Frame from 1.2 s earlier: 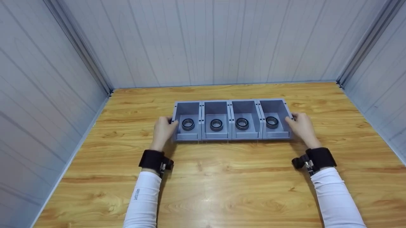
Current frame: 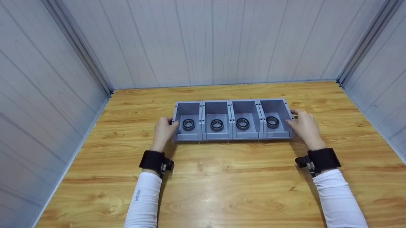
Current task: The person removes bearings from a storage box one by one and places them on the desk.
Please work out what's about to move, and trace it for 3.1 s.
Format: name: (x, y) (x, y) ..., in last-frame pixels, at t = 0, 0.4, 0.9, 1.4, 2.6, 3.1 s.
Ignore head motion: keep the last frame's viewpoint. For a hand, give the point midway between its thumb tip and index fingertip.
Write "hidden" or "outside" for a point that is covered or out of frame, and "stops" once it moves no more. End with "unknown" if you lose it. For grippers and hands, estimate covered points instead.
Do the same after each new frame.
right hand: (287, 115) (284, 116) (278, 116) (271, 116) (265, 119) (265, 120)

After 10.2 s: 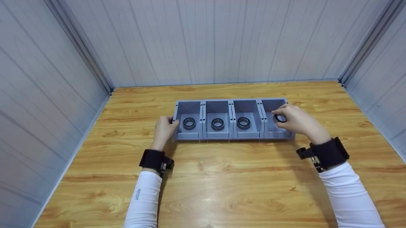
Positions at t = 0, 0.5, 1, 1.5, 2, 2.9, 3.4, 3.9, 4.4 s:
black and silver ring bearing: (281, 118) (283, 122) (284, 126) (286, 131) (288, 137) (289, 148) (288, 153) (288, 160) (288, 163)
right hand: (272, 117) (274, 121) (275, 125) (276, 130) (278, 136) (280, 148) (279, 155) (280, 160) (280, 164)

